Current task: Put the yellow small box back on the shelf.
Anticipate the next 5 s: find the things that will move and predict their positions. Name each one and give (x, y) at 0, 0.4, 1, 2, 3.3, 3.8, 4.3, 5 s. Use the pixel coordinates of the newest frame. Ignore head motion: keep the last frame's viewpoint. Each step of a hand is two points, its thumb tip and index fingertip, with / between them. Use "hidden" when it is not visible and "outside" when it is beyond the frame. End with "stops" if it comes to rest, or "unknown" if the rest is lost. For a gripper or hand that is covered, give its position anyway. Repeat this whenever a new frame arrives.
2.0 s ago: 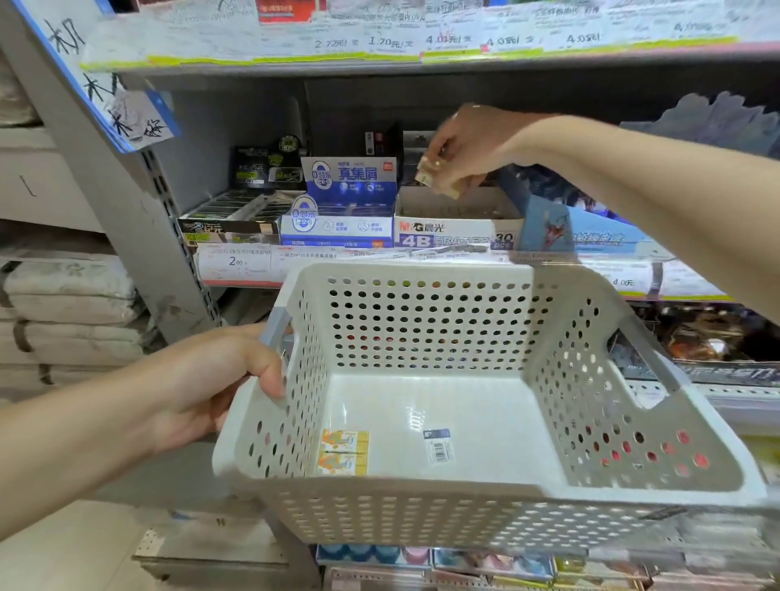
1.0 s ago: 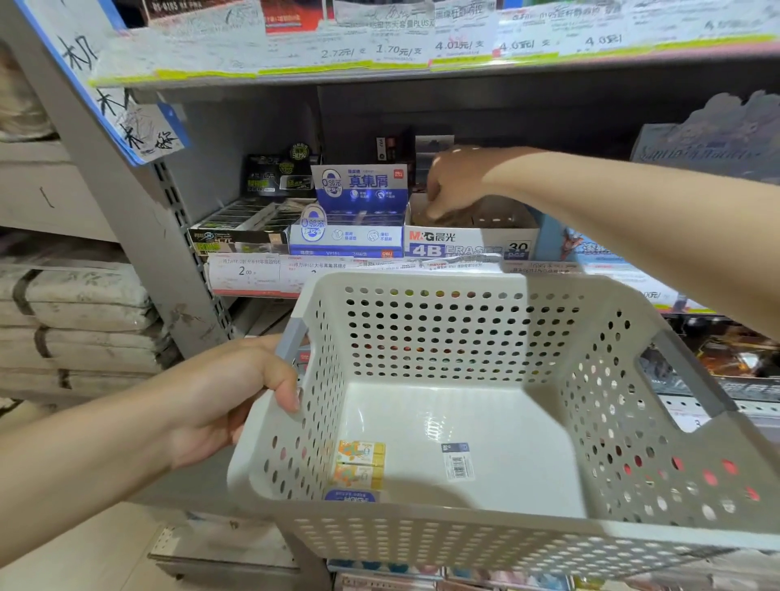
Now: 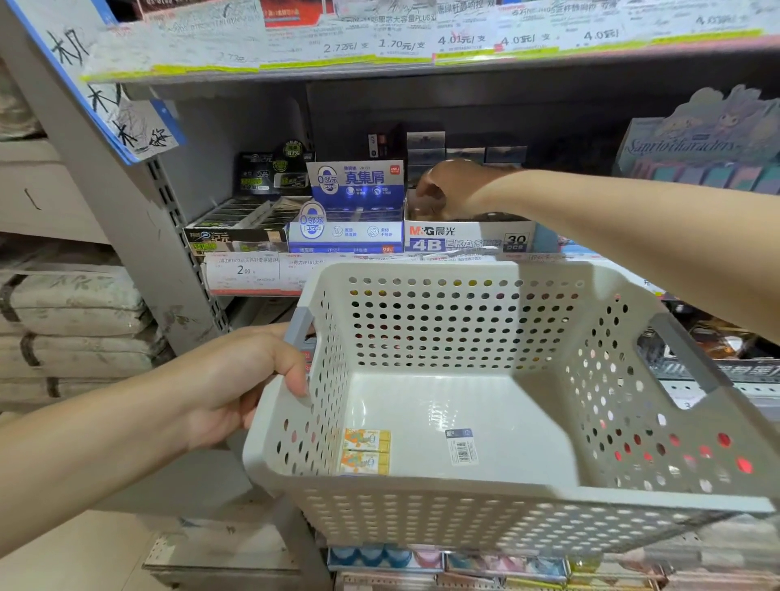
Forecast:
white perforated plastic basket: (485, 412) (480, 411) (476, 411) (460, 421) (465, 424) (469, 423) (475, 419) (483, 412)
small yellow boxes: (366, 452) (366, 452) (366, 452) (343, 458) (350, 447) (360, 416) (372, 378) (462, 184)
left hand: (304, 394)/(348, 354) (299, 392)/(337, 356) (285, 408)/(340, 351) (295, 416)/(342, 363) (291, 426)/(341, 372) (286, 438)/(347, 374) (287, 422)/(347, 363) (298, 410)/(354, 357)
right hand: (437, 212)/(418, 198) (429, 209)/(414, 203) (423, 207)/(415, 204) (347, 464)/(349, 426) (360, 467)/(371, 430) unknown

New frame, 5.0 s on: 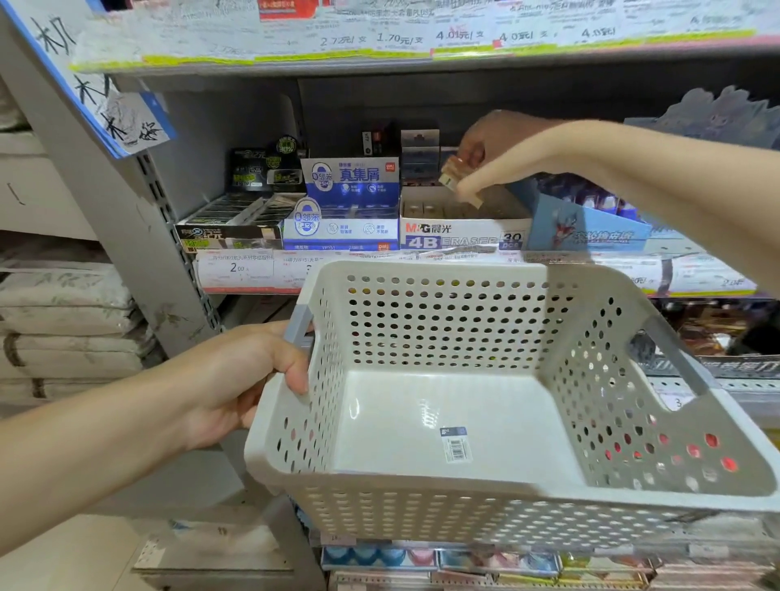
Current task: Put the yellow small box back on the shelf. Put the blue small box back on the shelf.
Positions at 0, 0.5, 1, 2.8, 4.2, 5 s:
white perforated plastic basket: (481, 408) (485, 406) (492, 408) (462, 425) (448, 413) (421, 413)
small yellow boxes: (459, 180) (459, 196) (458, 208) hidden hidden hidden
small blue boxes: hidden (353, 483) (353, 483) (353, 483) (330, 479) (335, 182)
left hand: (296, 408)/(351, 354) (298, 404)/(357, 353) (303, 411)/(357, 358) (291, 432)/(344, 376) (260, 424)/(319, 373) (230, 418)/(295, 357)

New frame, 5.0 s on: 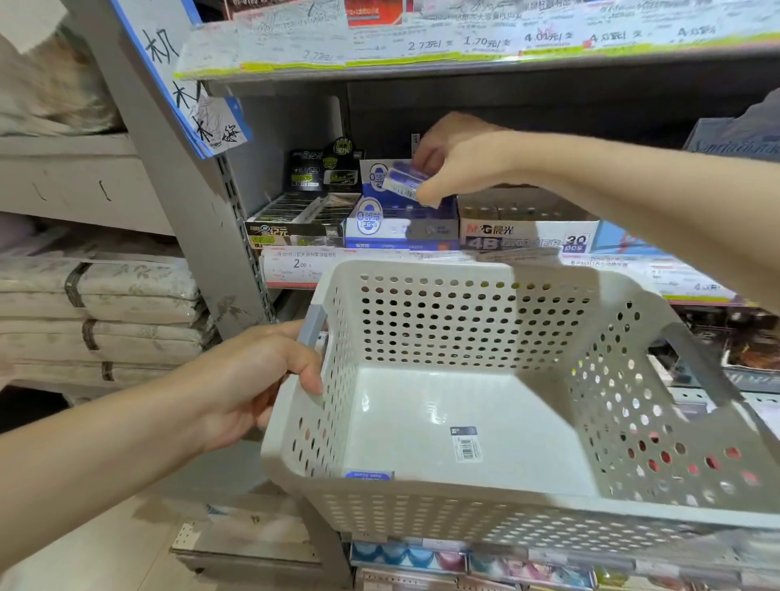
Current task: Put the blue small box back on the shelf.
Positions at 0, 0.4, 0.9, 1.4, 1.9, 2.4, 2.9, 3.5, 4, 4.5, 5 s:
small blue boxes: (406, 183) (398, 205) (397, 208) (398, 207) hidden hidden hidden hidden hidden hidden hidden
small blue boxes: (368, 476) (368, 476) (368, 476) (368, 476) (368, 476) (368, 476) (367, 485) (378, 463) (375, 387) (412, 179) (420, 199)
left hand: (311, 406)/(364, 351) (308, 405)/(364, 353) (308, 405)/(363, 350) (305, 408)/(360, 352) (307, 410)/(362, 354) (315, 420)/(364, 362) (311, 426)/(370, 367) (312, 424)/(368, 366) (309, 420)/(366, 357) (306, 414)/(361, 356) (315, 402)/(350, 350)
right hand: (418, 203)/(418, 195) (395, 212)/(400, 203) (393, 206)/(394, 191) (402, 210)/(397, 200) (405, 227)/(408, 240) (384, 474)/(380, 454) (377, 471)/(380, 459) (381, 470)/(387, 435) (387, 412)/(405, 383) (416, 204)/(430, 192) (429, 208)/(435, 202)

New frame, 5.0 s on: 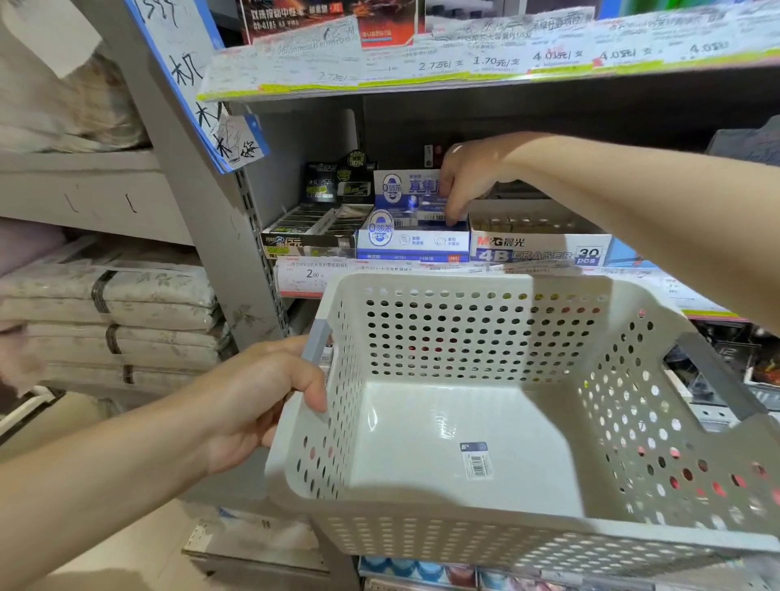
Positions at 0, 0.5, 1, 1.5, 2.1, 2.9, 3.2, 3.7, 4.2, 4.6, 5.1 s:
white perforated plastic basket: (500, 425) (498, 422) (499, 425) (496, 423) (440, 422) (554, 568) outside outside outside outside outside
left hand: (323, 413)/(359, 360) (313, 421)/(368, 369) (315, 423)/(369, 366) (318, 417)/(363, 365) (262, 416)/(321, 353) (315, 586)/(369, 494) outside outside outside outside outside
right hand: (439, 220)/(446, 213) (438, 225)/(444, 218) (440, 220)/(441, 210) (445, 212)/(443, 206) (433, 249)/(430, 218) outside/(740, 418) outside/(749, 534) outside outside outside outside

